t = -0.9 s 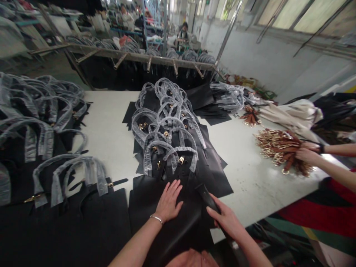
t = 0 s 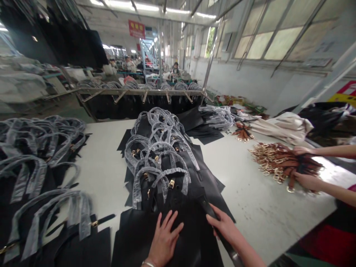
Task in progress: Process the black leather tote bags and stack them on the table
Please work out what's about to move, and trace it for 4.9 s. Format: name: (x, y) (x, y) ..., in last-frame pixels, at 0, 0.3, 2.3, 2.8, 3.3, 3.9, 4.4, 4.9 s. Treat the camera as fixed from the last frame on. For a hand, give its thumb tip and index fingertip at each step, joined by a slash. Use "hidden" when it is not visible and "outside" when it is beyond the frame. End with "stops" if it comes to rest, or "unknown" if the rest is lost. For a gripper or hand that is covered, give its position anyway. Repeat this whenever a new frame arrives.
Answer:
black electric thread trimmer: (215, 221) (212, 205) hidden hidden hidden (202, 225) (183, 234) (172, 237)
black leather tote bag with wrapped handles: (170, 237) (166, 235) hidden hidden (169, 232) (170, 254) (168, 258) (164, 242)
right hand: (206, 215)/(205, 203) (205, 196)/(204, 191) unknown

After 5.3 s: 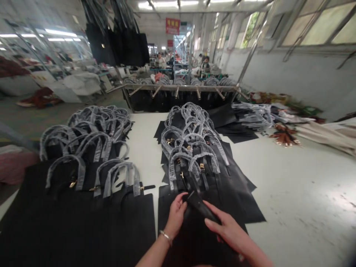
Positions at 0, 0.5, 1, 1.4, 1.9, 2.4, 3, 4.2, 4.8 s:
black electric thread trimmer: (205, 212) (202, 213) (199, 208) (220, 202) hidden hidden (262, 222) (242, 212) (236, 204)
black leather tote bag with wrapped handles: (195, 230) (193, 234) (192, 231) (199, 209) (214, 211) (226, 213) (220, 220) (220, 218) (221, 214)
left hand: (188, 201)/(189, 193) (186, 203)/(188, 199) (187, 202)/(186, 192) (195, 203)/(192, 196) unknown
right hand: (206, 219)/(202, 202) (204, 221)/(201, 204) (202, 218)/(198, 199) (219, 211)/(218, 193) unknown

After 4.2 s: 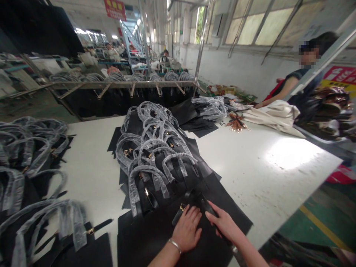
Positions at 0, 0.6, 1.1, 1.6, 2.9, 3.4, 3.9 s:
black electric thread trimmer: (212, 212) (205, 206) (213, 230) (213, 240) hidden (214, 244) (217, 230)
black leather tote bag with wrapped handles: (192, 228) (193, 223) (188, 237) (187, 246) (191, 226) (188, 245) (184, 250)
left hand: (201, 230)/(203, 213) (186, 205)/(185, 199) (191, 212)/(188, 214) (195, 230)/(197, 227) (183, 218)/(184, 211) (189, 219)/(193, 227) (188, 215)/(192, 220)
right hand: (206, 209)/(205, 198) (203, 208)/(203, 196) (213, 236)/(210, 218) (212, 244)/(207, 223) unknown

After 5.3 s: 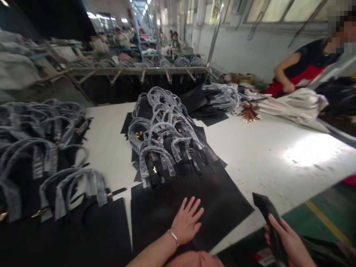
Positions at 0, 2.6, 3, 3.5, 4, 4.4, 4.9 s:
black electric thread trimmer: (272, 222) (206, 217) (204, 196) (201, 191) (208, 190) (207, 182) (204, 193)
black leather tote bag with wrapped handles: (189, 211) (124, 239) (52, 257) stops
black leather tote bag with wrapped handles: hidden hidden (173, 218) (175, 211) (175, 210) (178, 211) (177, 215)
left hand: (201, 224)/(205, 209) (25, 250)/(21, 254) (149, 204)/(150, 195) (159, 206)/(162, 196) (159, 202)/(155, 188) (159, 200)/(156, 187) (161, 194)/(164, 191)
right hand: (262, 212)/(262, 213) (202, 221)/(205, 205) (196, 190)/(198, 182) (193, 181)/(195, 176) (201, 182)/(203, 177) (200, 174)/(202, 169) (196, 186)/(199, 179)

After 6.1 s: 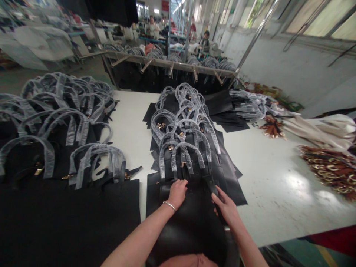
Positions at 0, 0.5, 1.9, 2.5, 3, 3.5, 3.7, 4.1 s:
black electric thread trimmer: (217, 199) (203, 209) (180, 196) (177, 195) (179, 194) (192, 199) (198, 203) (206, 199)
black leather tote bag with wrapped handles: (190, 217) (188, 219) (188, 218) (185, 219) (186, 219) (185, 214) (184, 212) (183, 210)
left hand: (186, 188)/(189, 186) (185, 188)/(188, 185) (166, 191)/(161, 186) (166, 193)/(168, 191) (166, 192)/(168, 189) (172, 172)/(174, 167) (182, 165)/(185, 161) (183, 166)/(186, 167)
right hand: (214, 195)/(216, 187) (202, 210)/(201, 199) (178, 199)/(180, 188) (176, 198)/(178, 186) (178, 200)/(179, 187) (191, 202)/(191, 190) (196, 208)/(197, 195) (206, 205)/(206, 192)

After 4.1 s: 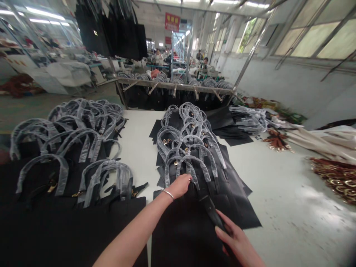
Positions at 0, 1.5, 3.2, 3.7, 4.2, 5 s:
black electric thread trimmer: (215, 218) (223, 240) (190, 225) (213, 216) (279, 261) (237, 257)
black leather tote bag with wrapped handles: (192, 232) (196, 247) (193, 227) (195, 222) (206, 239) (200, 256)
left hand: (189, 182)/(192, 183) (201, 224)/(199, 221) (180, 217)/(180, 212) (178, 203)/(179, 194) (232, 207)/(234, 203) (203, 239)/(209, 232)
right hand: (216, 225)/(214, 210) (227, 246)/(222, 228) (197, 242)/(190, 217) (217, 231)/(212, 208) (283, 265)/(276, 248) (238, 257)/(233, 242)

